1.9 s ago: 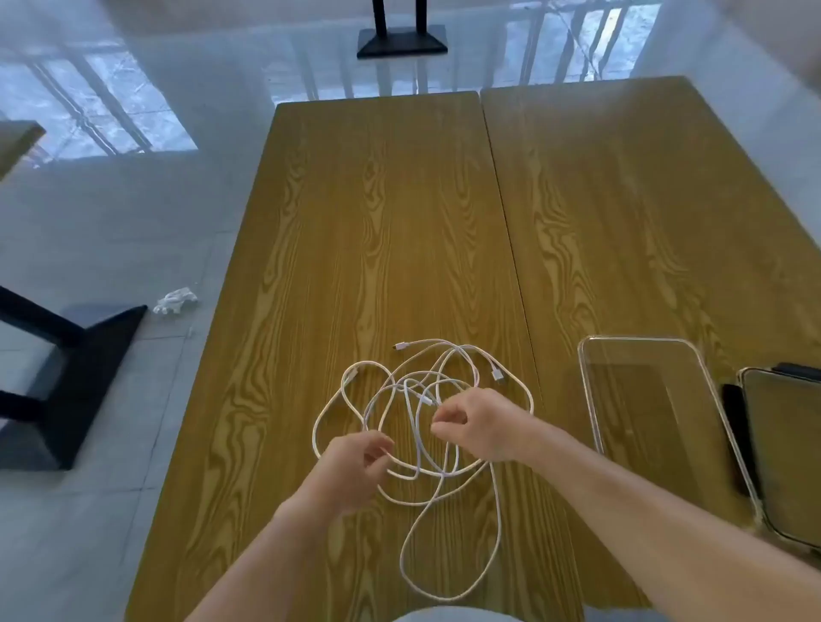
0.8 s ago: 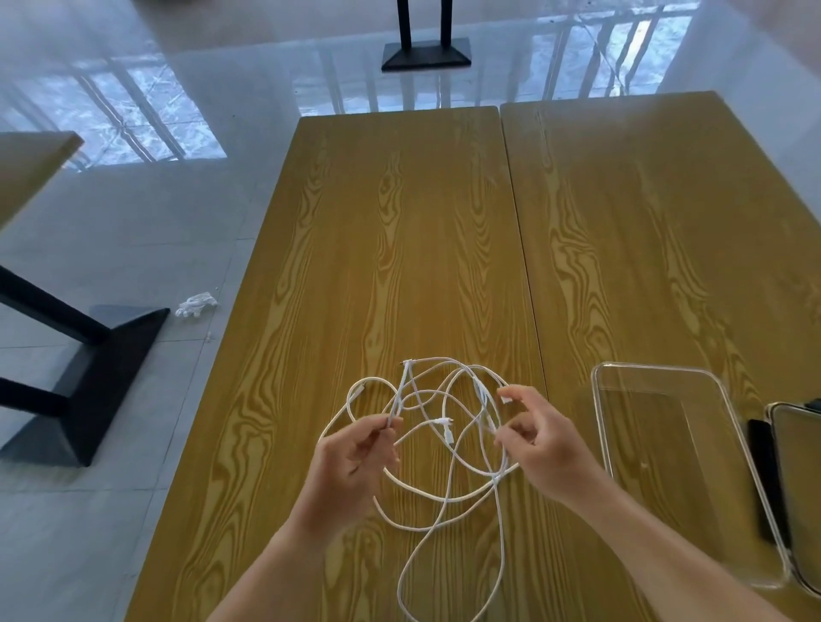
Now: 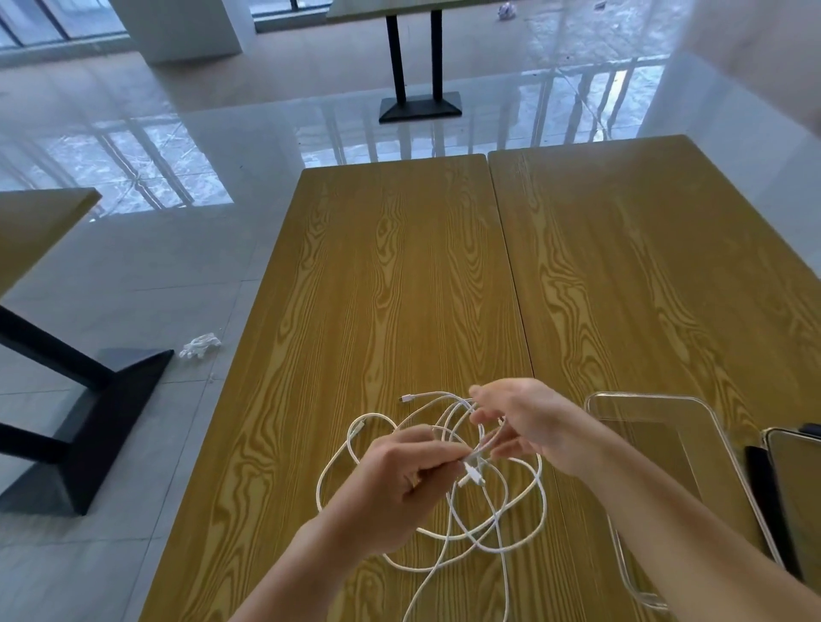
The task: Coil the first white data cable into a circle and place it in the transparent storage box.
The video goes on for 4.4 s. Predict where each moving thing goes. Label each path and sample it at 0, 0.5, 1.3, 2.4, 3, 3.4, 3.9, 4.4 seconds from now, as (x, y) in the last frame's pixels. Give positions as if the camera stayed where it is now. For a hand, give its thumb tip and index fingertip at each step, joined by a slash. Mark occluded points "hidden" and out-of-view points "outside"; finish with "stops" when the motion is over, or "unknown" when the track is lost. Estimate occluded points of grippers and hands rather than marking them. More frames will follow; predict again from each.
white data cable: (472, 459) (474, 432) (486, 425) (472, 416) (454, 428) (460, 412) (465, 365) (457, 355)
left hand: (461, 456)/(476, 450) (451, 460)/(455, 469) (438, 435)/(446, 424) (442, 365)/(446, 377) (408, 335)/(426, 362) (421, 357)/(429, 383) (451, 360)/(452, 384) (424, 354)/(456, 318)
right hand: (470, 387)/(471, 406) (491, 388)/(480, 365) (511, 386)/(498, 360) (482, 405)/(491, 400) (470, 426)/(471, 416) (471, 414)/(475, 425) (512, 311)/(487, 315) (527, 305)/(511, 305)

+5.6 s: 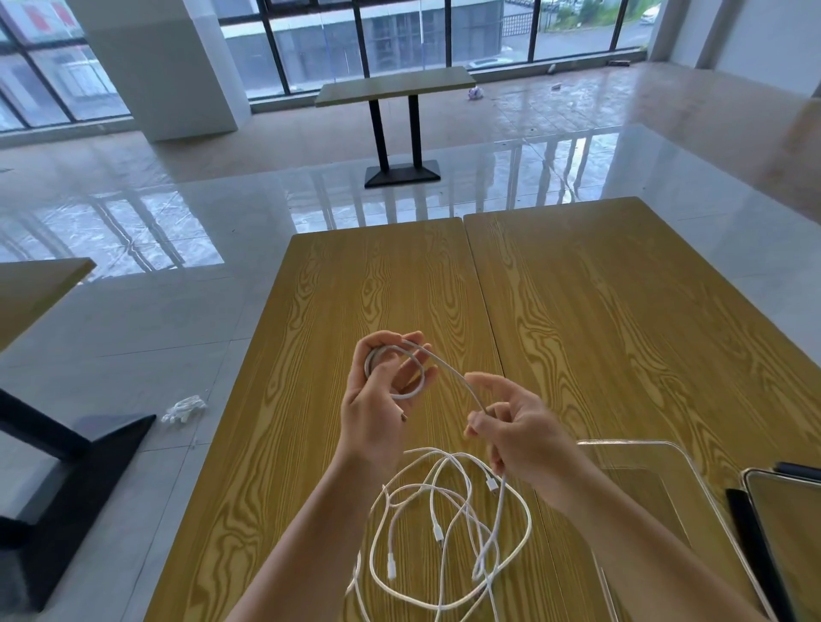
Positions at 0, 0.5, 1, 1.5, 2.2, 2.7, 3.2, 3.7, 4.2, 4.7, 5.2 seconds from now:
white data cable: (423, 375) (423, 358) (438, 385) (443, 406) (432, 406) (432, 419) (436, 412) (408, 381) (382, 364) (389, 390) (405, 415)
left hand: (399, 359)/(407, 345) (355, 340)/(361, 330) (371, 361)/(375, 352) (388, 368)/(408, 370) (413, 365)/(440, 383) (430, 375)/(464, 399) (440, 392)/(456, 395) (385, 363)/(403, 344) (319, 364)/(331, 352) (324, 377)/(332, 364) (336, 362)/(367, 375)
right hand: (468, 414)/(459, 375) (501, 451)/(472, 436) (520, 383)/(494, 408) (493, 359)/(475, 367) (474, 371)/(456, 361) (467, 360)/(479, 367) (471, 360)/(484, 373) (474, 385)/(463, 364) (512, 422)/(469, 423) (480, 405)/(467, 418) (467, 393)/(454, 350)

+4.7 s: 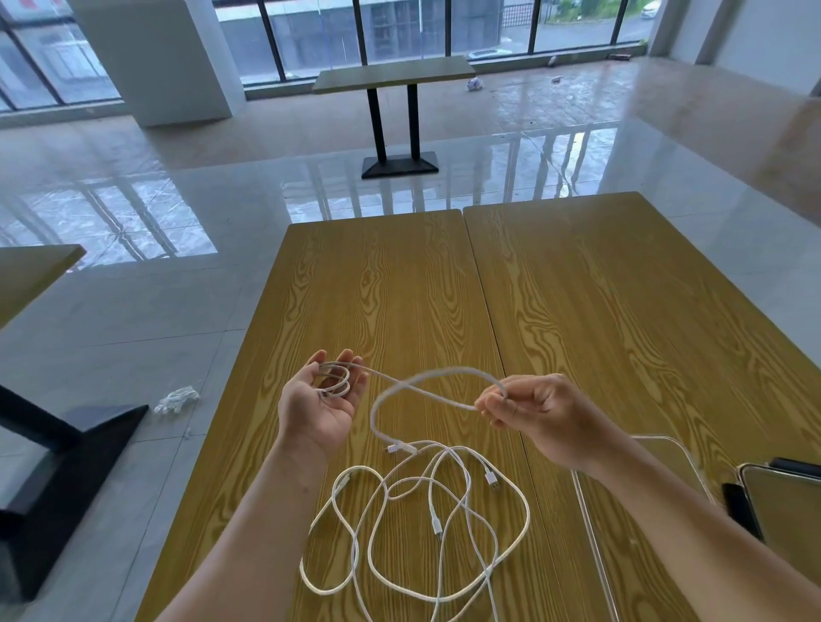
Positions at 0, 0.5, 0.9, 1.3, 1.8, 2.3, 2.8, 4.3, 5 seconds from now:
white data cable: (391, 382) (408, 407) (422, 421) (431, 436) (442, 436) (414, 406) (385, 398) (424, 422) (436, 432)
left hand: (324, 369)/(332, 355) (336, 354)/(368, 367) (391, 374)/(417, 402) (426, 389)/(448, 427) (439, 378)/(466, 424) (392, 376)/(417, 375) (349, 371)/(378, 365) (415, 375)/(436, 403) (452, 398)/(459, 410)
right hand: (486, 398)/(472, 412) (475, 386)/(461, 343) (468, 364)/(483, 309) (478, 367)/(473, 353) (491, 360)/(502, 372) (493, 386)/(485, 373) (482, 407)/(471, 399) (451, 390)/(452, 387) (444, 381)/(453, 387)

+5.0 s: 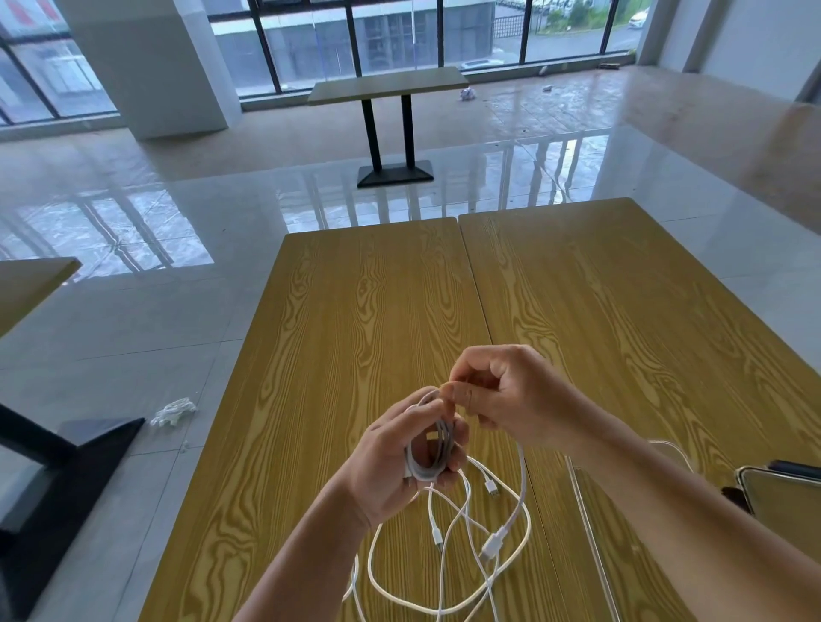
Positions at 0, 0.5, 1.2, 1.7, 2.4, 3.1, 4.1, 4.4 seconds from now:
white data cable: (434, 442) (400, 420) (430, 430) (435, 457) (439, 453) (445, 467) (445, 446) (448, 432)
left hand: (450, 407)/(457, 420) (390, 377)/(408, 378) (424, 383)/(435, 404) (465, 411)/(479, 429) (448, 393)/(476, 427) (474, 423)/(497, 418) (428, 380)/(453, 409) (445, 387)/(448, 394)
right hand: (441, 391)/(450, 396) (468, 440)/(449, 427) (429, 420)/(427, 429) (438, 403)/(400, 363) (458, 395)/(458, 397) (441, 429)/(422, 409) (465, 389)/(454, 391) (477, 374)/(472, 382)

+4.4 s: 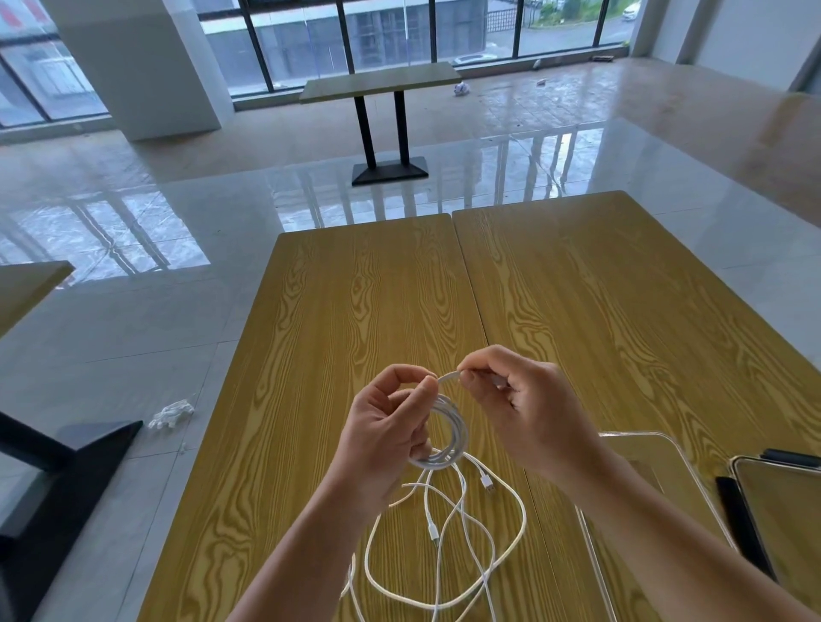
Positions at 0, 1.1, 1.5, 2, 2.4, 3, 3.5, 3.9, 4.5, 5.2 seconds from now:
white data cable: (437, 428) (437, 426) (433, 415) (435, 430) (446, 432) (468, 436) (520, 436) (574, 460) (641, 492) (639, 487)
left hand: (433, 383)/(436, 390) (419, 362)/(446, 390) (409, 354)/(441, 383) (428, 378)/(434, 392) (437, 378)/(443, 393) (431, 400)/(440, 402) (502, 429)/(505, 428) (560, 451)/(557, 448) (626, 478)/(628, 472) (628, 468)/(629, 469)
right hand: (465, 370)/(461, 378) (449, 441)/(434, 374) (421, 436)/(418, 420) (467, 426)/(459, 418) (473, 426)/(476, 413) (485, 428)/(482, 411) (538, 432)/(538, 420) (607, 466)/(597, 453) (670, 511)/(670, 503) (663, 502)/(653, 490)

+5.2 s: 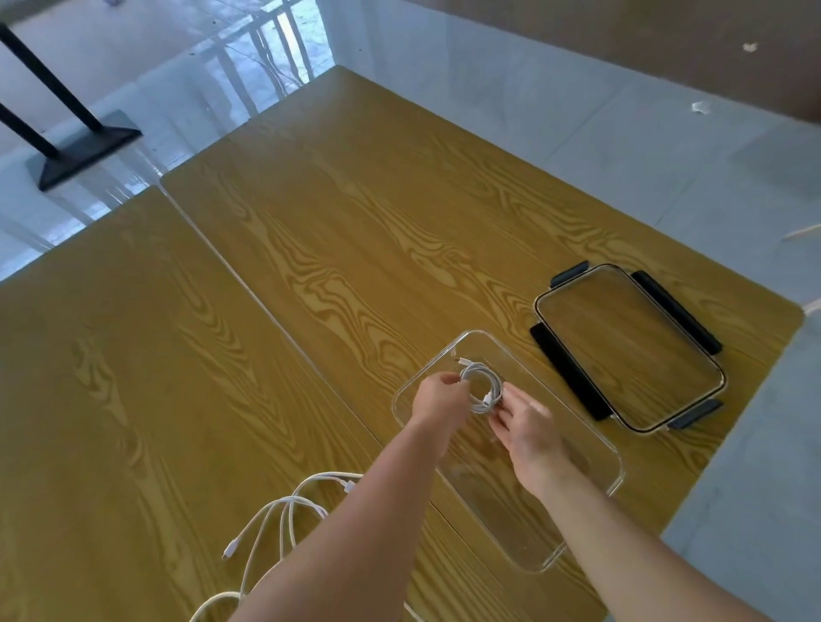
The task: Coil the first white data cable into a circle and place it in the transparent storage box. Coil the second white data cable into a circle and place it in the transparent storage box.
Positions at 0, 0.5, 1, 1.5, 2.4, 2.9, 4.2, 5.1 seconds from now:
white data cable: (293, 519) (293, 519) (293, 519) (293, 519) (293, 519) outside outside outside
left hand: (462, 382)/(465, 377) (466, 380)/(472, 378) (447, 387)/(455, 387) (307, 511)/(323, 500) outside outside/(236, 620) (207, 619)/outside outside
right hand: (500, 397)/(490, 387) (518, 388)/(514, 388) (529, 396)/(511, 394) (473, 415)/(444, 422) (354, 506)/(345, 522) (332, 507)/(331, 503) (278, 595)/(278, 589) outside

